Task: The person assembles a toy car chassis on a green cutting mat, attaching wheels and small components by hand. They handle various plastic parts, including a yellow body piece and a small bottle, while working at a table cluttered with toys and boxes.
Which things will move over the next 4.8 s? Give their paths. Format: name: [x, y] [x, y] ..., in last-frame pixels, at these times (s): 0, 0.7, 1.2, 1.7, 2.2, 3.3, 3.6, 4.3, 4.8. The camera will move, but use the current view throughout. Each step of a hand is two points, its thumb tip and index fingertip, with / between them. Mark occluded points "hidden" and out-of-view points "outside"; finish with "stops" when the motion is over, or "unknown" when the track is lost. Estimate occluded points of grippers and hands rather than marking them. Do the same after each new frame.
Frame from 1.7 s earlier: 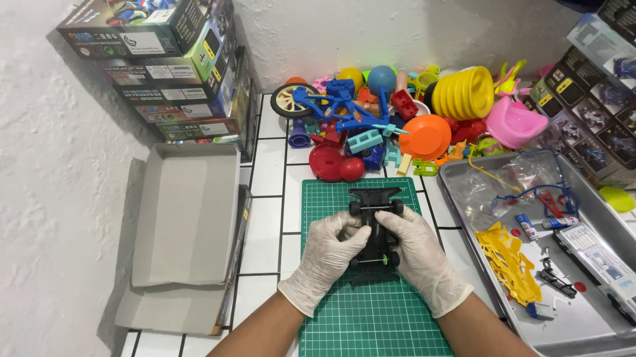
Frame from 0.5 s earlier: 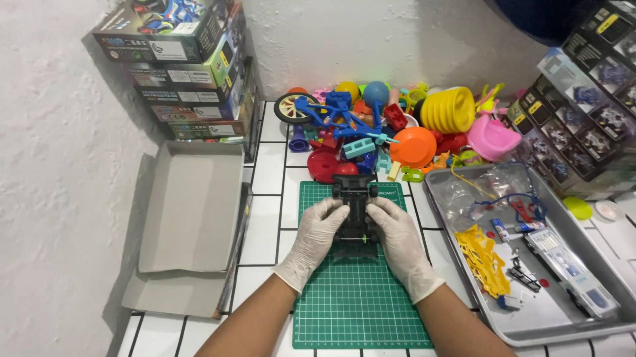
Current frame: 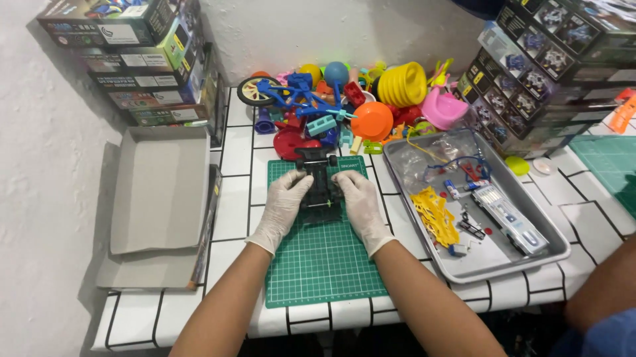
black toy car chassis: [319, 185] [323, 191] [326, 192] [323, 193] [324, 190] [324, 191] [323, 190] [324, 191] [330, 208]
yellow car body shell: [435, 215] [435, 215] [435, 215] [438, 216] [458, 213] [456, 186] stops
left hand: [316, 180]/[315, 175] [319, 183]/[320, 180] [320, 183]/[322, 188] [320, 185]/[320, 182] [321, 184]/[320, 181] [322, 184]/[318, 179] [322, 184]/[319, 180] [321, 184]/[319, 181] [324, 195]/[310, 193]
right hand: [336, 176]/[331, 176] [465, 186]/[453, 176] [492, 253]/[485, 257] [441, 218]/[450, 222] [470, 209]/[467, 213] [487, 202]/[475, 198] [472, 210]/[465, 202] [476, 208]/[474, 206] [478, 220]/[472, 212]

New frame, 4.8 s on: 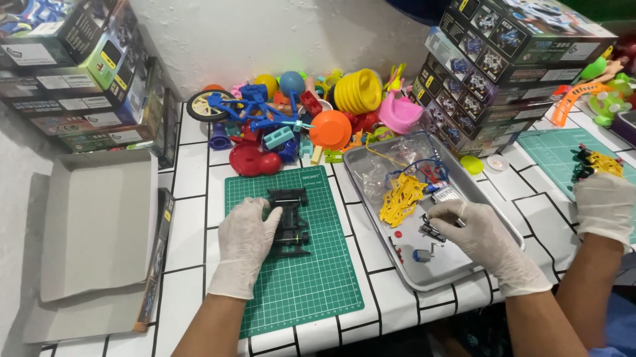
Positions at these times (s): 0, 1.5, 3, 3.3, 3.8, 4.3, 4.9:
left hand: [281, 209]/[267, 208] [414, 238]/[402, 244] [409, 217]/[409, 215] [402, 207]/[403, 203] [401, 209]/[400, 208] stops
right hand: [433, 223]/[428, 215] [431, 224]/[432, 213] [415, 219]/[413, 210] [408, 211]/[405, 200] [402, 209]/[400, 199] stops

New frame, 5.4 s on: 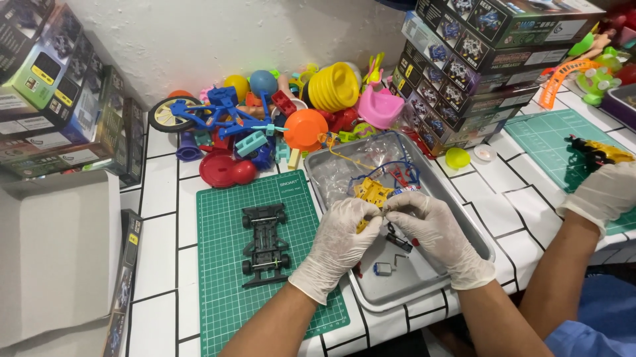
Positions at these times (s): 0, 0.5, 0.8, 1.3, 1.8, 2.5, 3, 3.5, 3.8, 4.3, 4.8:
small curved black plastic clip: hidden hidden hidden hidden hidden [349, 255] [349, 255] [361, 255] [370, 249] stops
left hand: [381, 218]/[379, 219] [380, 214]/[380, 212] [377, 213]/[378, 212] [379, 216]/[379, 213] [379, 215]/[378, 214] [339, 190]/[345, 186] [336, 194]/[337, 166] [339, 195]/[344, 174] [346, 193]/[354, 185] [384, 231]/[388, 237] [388, 278]/[381, 269]
right hand: [381, 217]/[382, 207] [379, 217]/[380, 204] [379, 221]/[381, 207] [381, 217]/[382, 208] [381, 216]/[383, 207] [381, 236]/[376, 229] [378, 235]/[363, 228] [357, 241]/[353, 242] [374, 228]/[370, 229] [400, 233]/[395, 230] [400, 234]/[396, 233]

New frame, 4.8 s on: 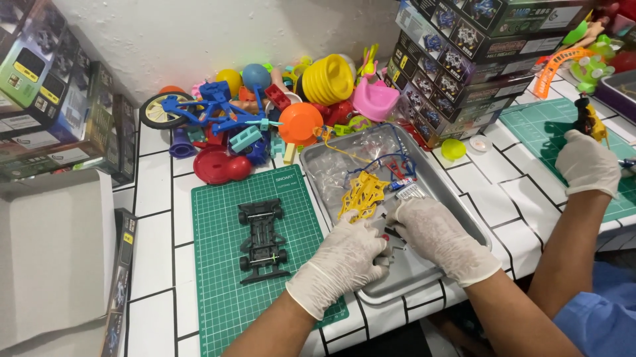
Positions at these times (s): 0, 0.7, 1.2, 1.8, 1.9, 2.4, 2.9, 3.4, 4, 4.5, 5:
black toy car chassis: [262, 240] [262, 240] [262, 240] [215, 261] [201, 265] [131, 253] stops
small silver and blue motor: [382, 261] [362, 211] [250, 226] [227, 220] [222, 218] [234, 225] [242, 226] [254, 220] [276, 224] [274, 225] [267, 228]
left hand: [385, 271]/[378, 262] [371, 219]/[372, 198] [261, 234]/[262, 216] [239, 222]/[236, 209] [234, 220]/[230, 210] [245, 231]/[247, 213] [258, 234]/[255, 210] [262, 229]/[256, 201] [277, 234]/[274, 233] stops
right hand: [397, 227]/[392, 225] [388, 227]/[379, 221] [295, 251]/[291, 240] [241, 252]/[240, 248] [232, 251]/[231, 248] [276, 236]/[269, 230] [261, 227]/[259, 207] [257, 221]/[252, 201] [277, 227]/[275, 210] [276, 231]/[271, 217] [272, 234]/[261, 225]

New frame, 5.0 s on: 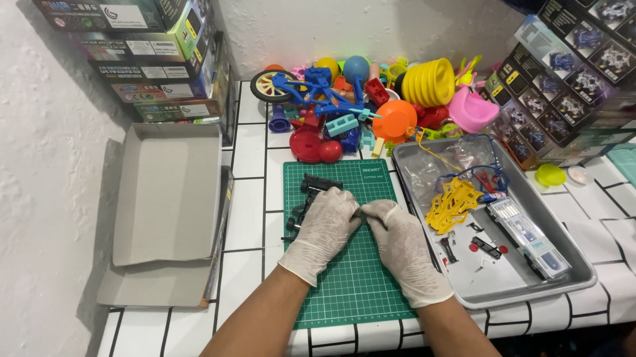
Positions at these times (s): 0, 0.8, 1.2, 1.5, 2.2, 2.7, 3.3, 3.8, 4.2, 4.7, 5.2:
small silver and blue motor: [359, 213] hidden hidden hidden [376, 202] [341, 171] [342, 177] [347, 183] [351, 183] [349, 193] [350, 196]
tiny white gear: hidden hidden hidden hidden hidden [364, 220] [371, 201] [363, 186] [362, 190] [357, 204] [356, 204]
left hand: [359, 221]/[353, 220] [368, 223]/[360, 219] [374, 221]/[365, 219] [369, 221]/[361, 218] [382, 214]/[379, 200] [348, 180]/[341, 157] [350, 182]/[347, 163] [358, 187]/[350, 163] [355, 189]/[353, 164] [348, 188]/[361, 181] [351, 190]/[364, 188]
right hand: [366, 219]/[358, 208] [364, 221]/[357, 211] [362, 220]/[357, 211] [363, 220]/[359, 209] [379, 208]/[382, 190] [380, 214]/[378, 198] [365, 206]/[372, 187] [362, 190]/[363, 178] [360, 194]/[362, 185] [356, 207]/[357, 200] [356, 209]/[357, 208]

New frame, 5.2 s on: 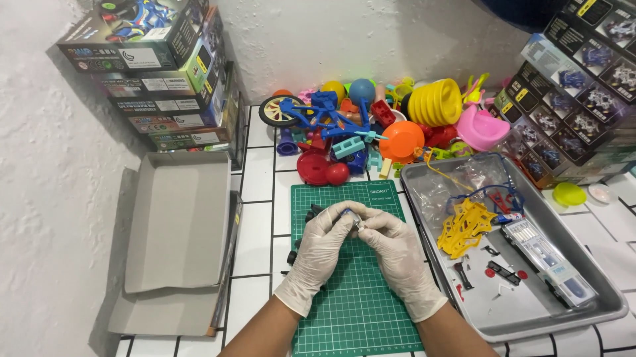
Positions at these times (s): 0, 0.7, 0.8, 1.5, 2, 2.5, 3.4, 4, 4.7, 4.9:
small silver and blue motor: [354, 219] [354, 221] [354, 223] [361, 215] [370, 242] [372, 250] [371, 250] [370, 227] [348, 208] [351, 211]
left hand: [354, 213]/[367, 211] [348, 208]/[349, 196] [351, 208]/[353, 194] [365, 221]/[365, 199] [373, 255]/[376, 237] [372, 261]/[374, 249] [374, 258]/[376, 253] [379, 239]/[373, 227] [341, 208]/[354, 204] [349, 211]/[357, 210]
right hand: [360, 232]/[361, 231] [368, 220]/[357, 202] [368, 222]/[358, 204] [367, 220]/[367, 202] [376, 249]/[367, 230] [374, 247]/[373, 248] [370, 248]/[375, 253] [389, 215]/[376, 229] [352, 219]/[343, 196] [358, 223]/[346, 199]

